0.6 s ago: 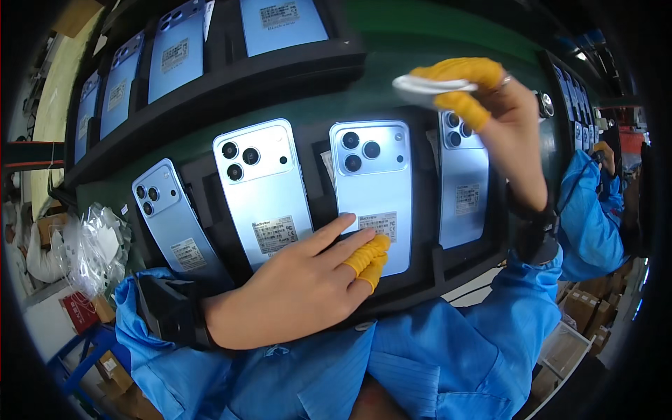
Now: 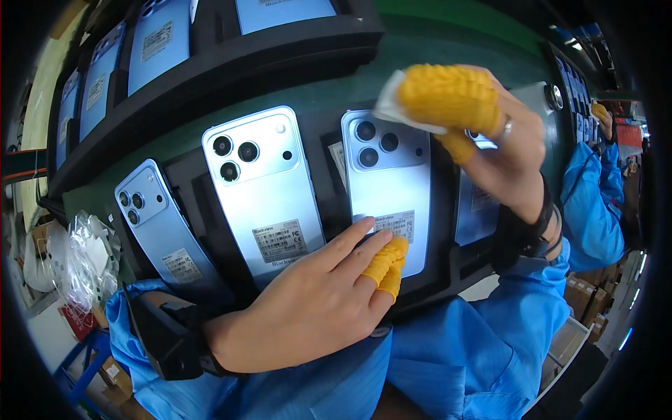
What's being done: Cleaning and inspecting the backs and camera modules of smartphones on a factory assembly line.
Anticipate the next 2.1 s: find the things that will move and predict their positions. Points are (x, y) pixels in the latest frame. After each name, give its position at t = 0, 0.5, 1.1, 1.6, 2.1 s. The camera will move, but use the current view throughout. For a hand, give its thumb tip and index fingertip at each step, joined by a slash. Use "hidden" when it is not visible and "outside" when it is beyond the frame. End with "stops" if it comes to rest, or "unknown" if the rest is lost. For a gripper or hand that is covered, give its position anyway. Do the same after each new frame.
white cleaning wipe: (397, 104) (419, 153) (358, 167) (418, 126) (373, 120)
right hand: (437, 134)/(435, 124) (448, 163)/(450, 167) (395, 195)/(412, 200) (442, 136)/(438, 127) (418, 148)/(411, 132)

